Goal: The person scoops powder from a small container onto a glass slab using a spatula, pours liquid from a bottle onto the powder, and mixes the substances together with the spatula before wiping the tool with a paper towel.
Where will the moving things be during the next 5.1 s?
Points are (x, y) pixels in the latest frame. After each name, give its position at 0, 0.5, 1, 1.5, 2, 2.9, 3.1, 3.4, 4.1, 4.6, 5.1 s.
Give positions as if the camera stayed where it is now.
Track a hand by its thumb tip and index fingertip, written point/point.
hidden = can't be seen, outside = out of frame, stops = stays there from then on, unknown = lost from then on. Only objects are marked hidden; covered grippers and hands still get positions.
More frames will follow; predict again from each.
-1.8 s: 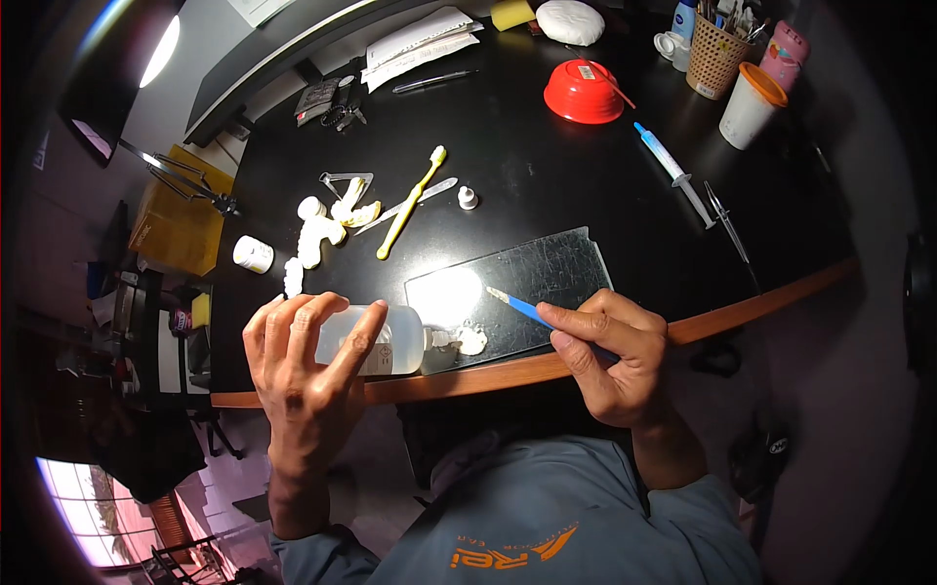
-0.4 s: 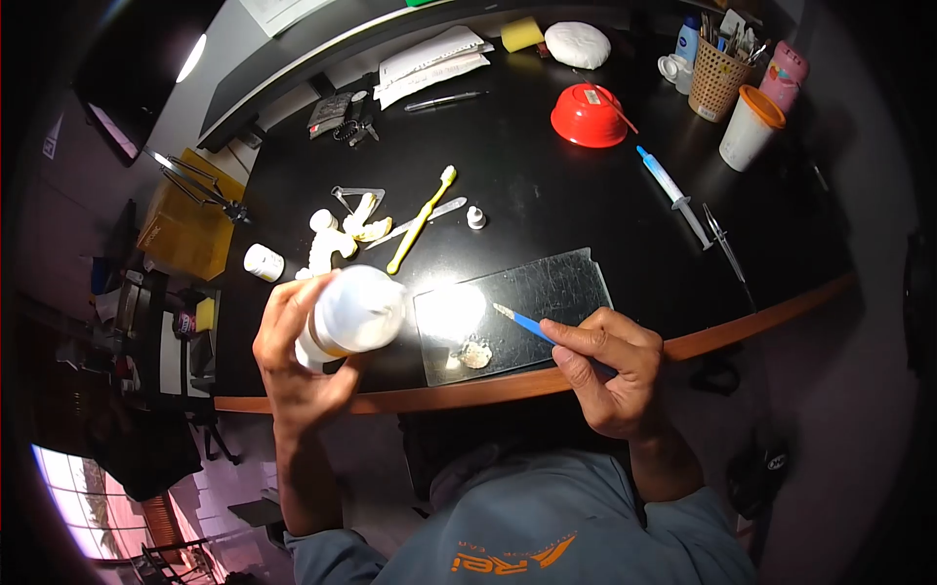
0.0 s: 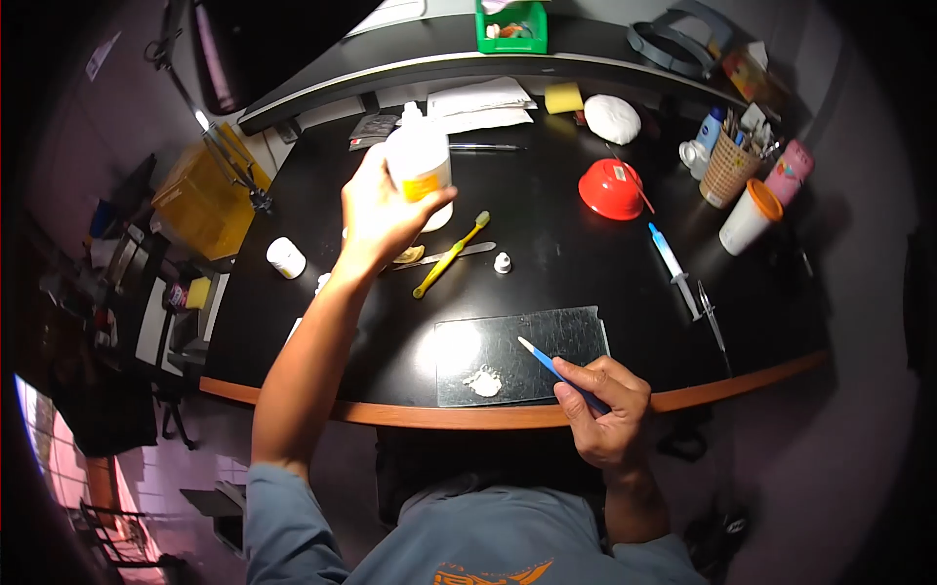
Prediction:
blue plastic mixing spatula: (562, 374) (545, 376) (521, 416) (516, 403) (518, 399) (528, 400) (525, 398) (529, 401) (523, 406) (525, 402) (506, 421)
left hand: (452, 192)/(408, 154) (453, 192)/(408, 158) (428, 387)/(429, 349) (440, 394)/(432, 357) stops
right hand: (557, 386)/(554, 359) (550, 390)/(542, 364) (526, 426)/(516, 394) (526, 415)/(508, 393) (524, 412)/(508, 392) (539, 409)/(516, 392) (534, 406)/(514, 389) (532, 408)/(517, 388) (527, 416)/(509, 396) (536, 409)/(520, 391) (514, 438)/(500, 405)

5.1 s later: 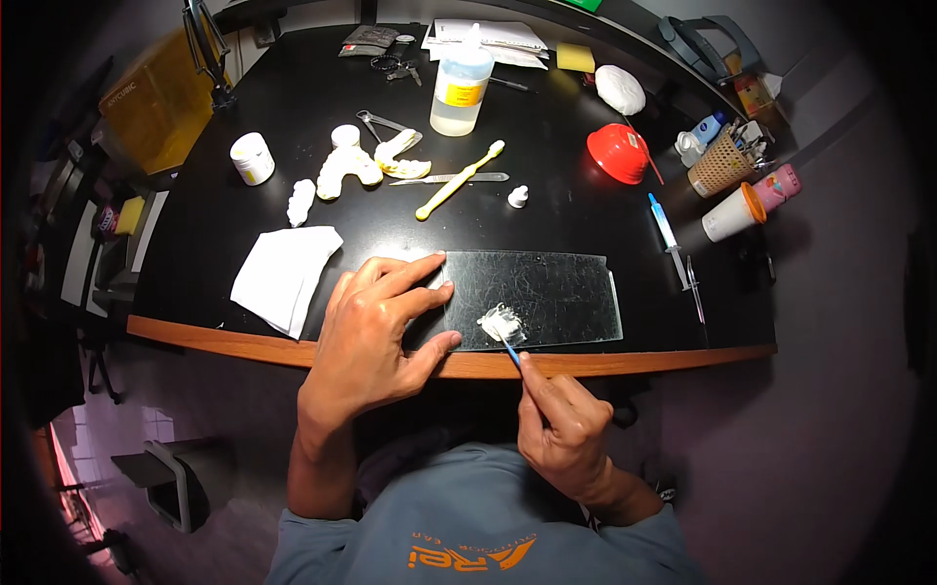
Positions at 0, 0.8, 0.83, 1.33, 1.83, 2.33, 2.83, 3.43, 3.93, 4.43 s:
blue plastic mixing spatula: (524, 370) (538, 352) (532, 357) (532, 356) (537, 355) (530, 359) (542, 349) stops
right hand: (527, 389)/(522, 352) (540, 375)/(529, 344) (540, 376)/(528, 345) (543, 371)/(532, 342) (541, 371)/(530, 342) (537, 371)/(527, 345) (546, 363)/(536, 337) (546, 364)/(538, 340) (540, 365)/(531, 341) (547, 367)/(538, 337)

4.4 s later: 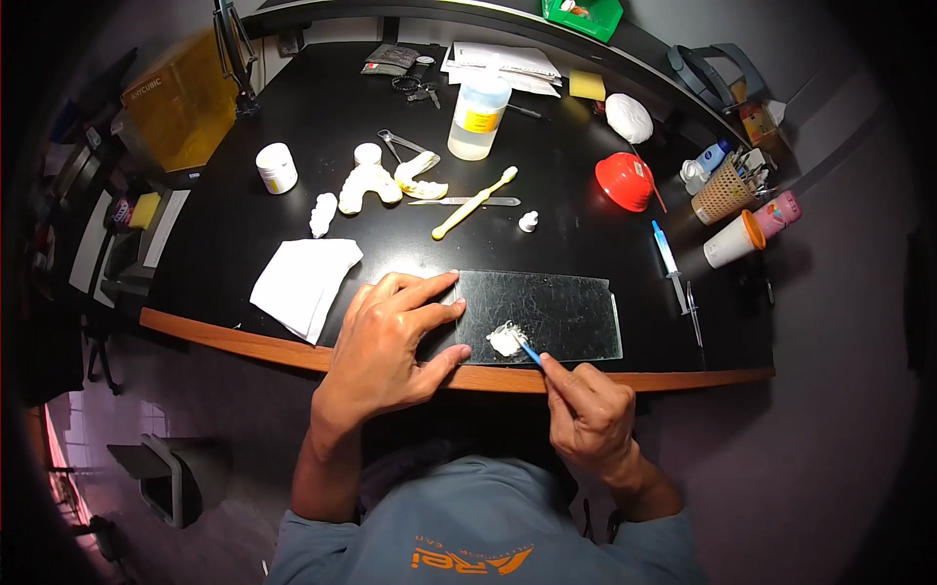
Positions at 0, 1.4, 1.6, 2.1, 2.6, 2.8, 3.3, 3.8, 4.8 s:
blue plastic mixing spatula: (545, 367) (553, 364) (548, 365) (554, 373) (525, 358) (488, 361) (486, 370) (437, 343) (589, 314)
white folded paper towel: (305, 285) (305, 285) (305, 285) (305, 285) (308, 280) (315, 275) (385, 313) (394, 325) (386, 298)
left hand: (462, 354)/(457, 312) (462, 352)/(455, 313) (462, 354)/(456, 311) (462, 351)/(458, 310) (317, 320)/(309, 309) (304, 307)/(297, 296) (337, 315)/(344, 298) (379, 322)/(390, 304) (389, 288)/(391, 236)
right hand: (549, 382)/(542, 354) (556, 382)/(553, 347) (552, 382)/(545, 347) (566, 401)/(547, 362) (531, 378)/(520, 352) (500, 380)/(486, 355) (504, 395)/(487, 371) (451, 360)/(439, 340) (596, 321)/(603, 303)

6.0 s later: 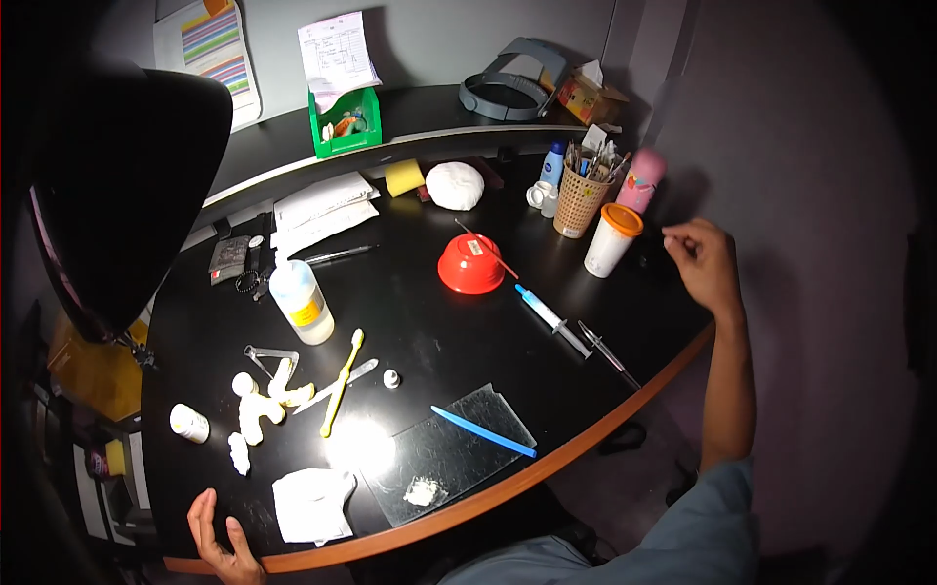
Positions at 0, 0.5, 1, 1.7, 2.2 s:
slim white dental tool: hidden hidden hidden (506, 390) (486, 431)
right hand: (667, 239)/(666, 230) (588, 160)/(591, 153) (598, 143)/(602, 139) (561, 392)/(559, 387) (546, 434)/(541, 430)

